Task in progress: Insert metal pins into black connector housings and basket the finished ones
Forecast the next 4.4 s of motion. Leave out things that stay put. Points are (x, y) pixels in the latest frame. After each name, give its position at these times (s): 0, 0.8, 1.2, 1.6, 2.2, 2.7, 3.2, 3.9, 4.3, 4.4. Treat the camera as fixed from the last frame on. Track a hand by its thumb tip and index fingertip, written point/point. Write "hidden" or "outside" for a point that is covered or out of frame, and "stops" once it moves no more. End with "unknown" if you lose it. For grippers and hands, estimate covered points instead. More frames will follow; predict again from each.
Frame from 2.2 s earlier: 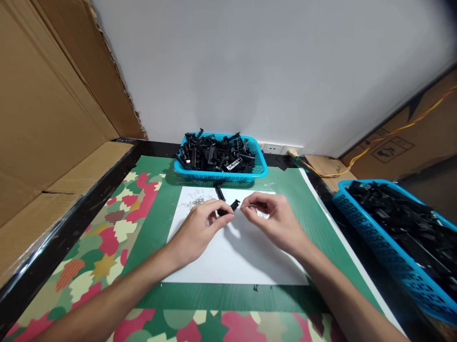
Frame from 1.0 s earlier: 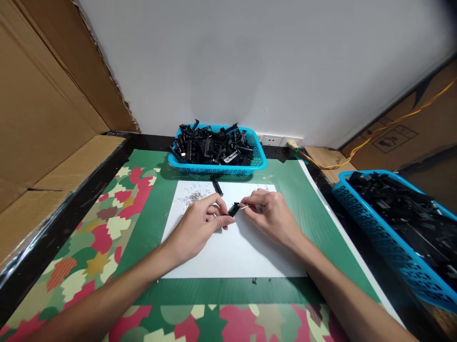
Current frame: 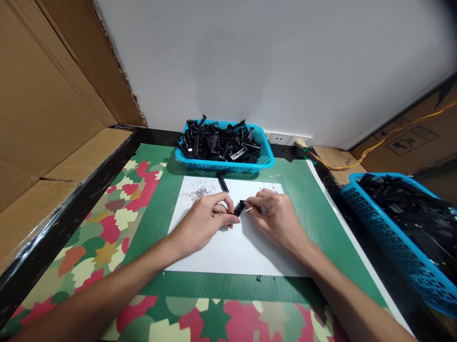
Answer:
black connector housing: (238, 209) (239, 209) (239, 209) (239, 208) (237, 195) (235, 192) (240, 196) (244, 235) stops
thin metal pick tool: (247, 209) (263, 184) (257, 189) (255, 189) (285, 186) hidden hidden hidden hidden hidden
left hand: (241, 219)/(232, 215) (241, 220)/(238, 206) (238, 219)/(239, 211) (238, 219)/(242, 212) (238, 200)/(232, 191) (234, 198)/(232, 191) (237, 199)/(241, 197) (236, 201)/(236, 211) stops
right hand: (252, 206)/(248, 216) (258, 183)/(256, 191) (250, 187)/(251, 196) (248, 191)/(249, 198) (287, 186)/(282, 191) (265, 198)/(264, 202) (268, 194)/(269, 196) (241, 211)/(243, 217) stops

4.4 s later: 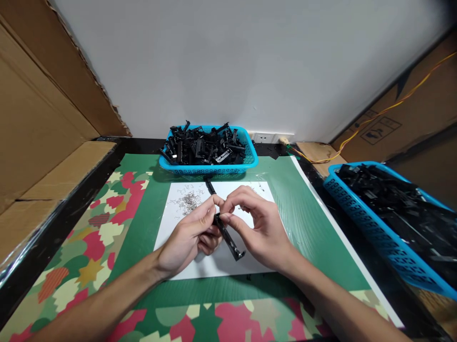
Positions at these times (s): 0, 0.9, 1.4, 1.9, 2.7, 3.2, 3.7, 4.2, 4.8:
black connector housing: (228, 238) (225, 212) (226, 207) (225, 209) (222, 214) (221, 215) (219, 216) (228, 201) (327, 181)
thin metal pick tool: hidden (241, 221) (247, 209) hidden hidden (234, 199) (234, 202) (252, 180) hidden
left hand: (218, 206)/(220, 215) (210, 196)/(212, 206) (219, 211)/(221, 206) (220, 217)/(221, 217) (217, 218)/(220, 222) (218, 218)/(221, 223) (218, 217)/(220, 222) (218, 209)/(221, 204) (211, 200)/(215, 195)
right hand: (225, 213)/(225, 219) (225, 217)/(221, 212) (238, 205)/(232, 208) (243, 198)/(231, 194) (227, 203)/(228, 211) (226, 205)/(225, 212) (227, 207)/(230, 224) (255, 183)/(247, 189) (320, 181)/(313, 177)

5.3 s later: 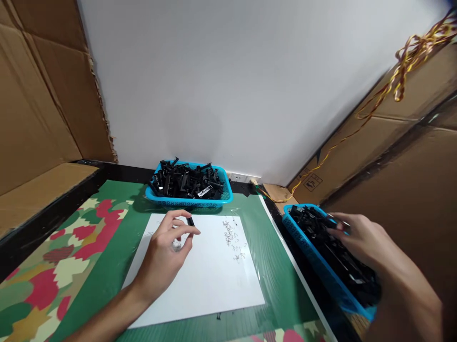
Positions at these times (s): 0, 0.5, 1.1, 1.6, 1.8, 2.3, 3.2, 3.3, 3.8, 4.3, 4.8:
black connector housing: hidden hidden (223, 190) (203, 231) (178, 206) (182, 207) (204, 223) (204, 224) (201, 228) (202, 236) (201, 245)
thin metal pick tool: hidden hidden hidden hidden (210, 221) (191, 233) hidden hidden hidden hidden (217, 234)
left hand: (188, 235)/(198, 234) (183, 234)/(195, 233) (186, 223)/(191, 216) (195, 230)/(197, 229) (172, 206)/(175, 214) (176, 208)/(172, 213) (199, 232)/(201, 236) (198, 231)/(200, 236) (198, 234)/(201, 240) (201, 240)/(204, 238) (205, 250)/(196, 252)
right hand: (330, 229)/(324, 221) (221, 186)/(223, 183) (221, 195)/(220, 196) (210, 225)/(208, 232) (206, 223)/(204, 223) (193, 238)/(189, 241) (207, 231)/(202, 234) (206, 231)/(202, 233) (205, 233)/(203, 236) (216, 227)/(213, 230) (216, 237)/(213, 240)

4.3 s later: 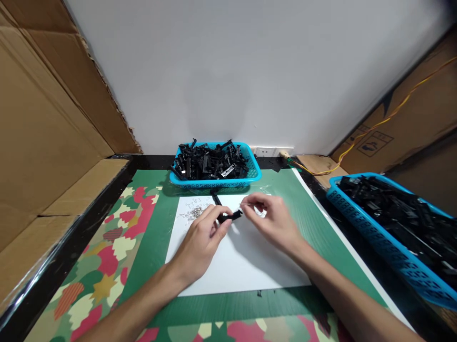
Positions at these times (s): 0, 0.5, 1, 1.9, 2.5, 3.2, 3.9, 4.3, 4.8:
black connector housing: (231, 217) (231, 225) (229, 226) (228, 225) (229, 225) (231, 224) (234, 223) (229, 212) (228, 210)
thin metal pick tool: hidden (246, 213) (245, 213) (242, 215) (243, 215) (247, 200) (247, 202) (266, 196) hidden
left hand: (230, 221)/(233, 218) (236, 230)/(227, 232) (237, 231)/(226, 233) (238, 231)/(226, 234) (237, 231)/(226, 235) (237, 232)/(227, 234) (236, 230)/(227, 235) (230, 219)/(227, 217) (230, 216)/(229, 213)
right hand: (245, 206)/(242, 210) (246, 217)/(243, 219) (246, 217)/(242, 219) (242, 217)/(244, 222) (245, 218)/(242, 221) (242, 201)/(241, 209) (243, 202)/(239, 213) (266, 195)/(265, 200) (258, 209)/(262, 213)

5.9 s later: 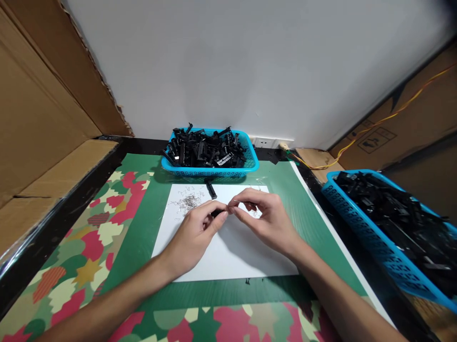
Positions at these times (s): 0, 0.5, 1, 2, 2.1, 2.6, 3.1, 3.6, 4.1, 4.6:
black connector housing: (217, 212) (220, 219) (223, 227) (226, 235) (226, 232) (223, 218) (204, 204) (208, 210) (218, 232) (225, 208)
left hand: (229, 212)/(235, 211) (227, 208)/(231, 204) (215, 197)/(218, 213) (214, 202)/(217, 214) (212, 200)/(217, 212) (208, 197)/(211, 206) (197, 182)/(198, 190) (203, 187)/(206, 200) (220, 199)/(223, 218) (218, 198)/(216, 208)
right hand: (234, 207)/(229, 210) (235, 207)/(225, 203) (229, 215)/(224, 212) (225, 220)/(212, 212) (227, 220)/(213, 207) (231, 207)/(225, 203) (223, 219)/(221, 218) (232, 209)/(230, 211) (234, 199)/(230, 200) (236, 201)/(234, 202)

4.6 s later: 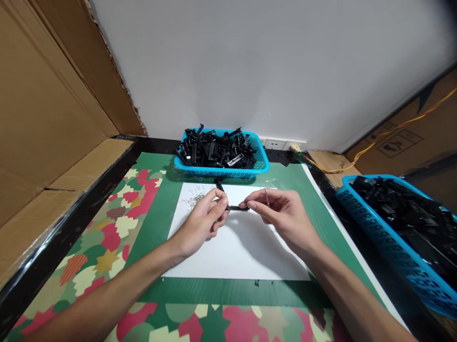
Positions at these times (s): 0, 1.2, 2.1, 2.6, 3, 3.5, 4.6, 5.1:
black connector housing: (236, 208) (243, 227) (248, 234) (248, 234) (250, 236) (250, 236) (252, 233) (255, 234)
thin metal pick tool: (266, 197) hidden hidden hidden (266, 213) (268, 215) (273, 214) (273, 216)
left hand: (230, 198)/(227, 208) (231, 204)/(235, 208) (234, 209)/(236, 214) (235, 211)/(237, 215) (237, 212)/(237, 218) (237, 211)/(238, 217) (238, 212)/(237, 217) (240, 214)/(239, 218)
right hand: (248, 202)/(245, 202) (245, 210)/(242, 206) (242, 215)/(238, 213) (242, 217)/(237, 214) (241, 222)/(238, 216) (239, 223)/(239, 221) (244, 218)/(243, 221) (248, 221)/(245, 221)

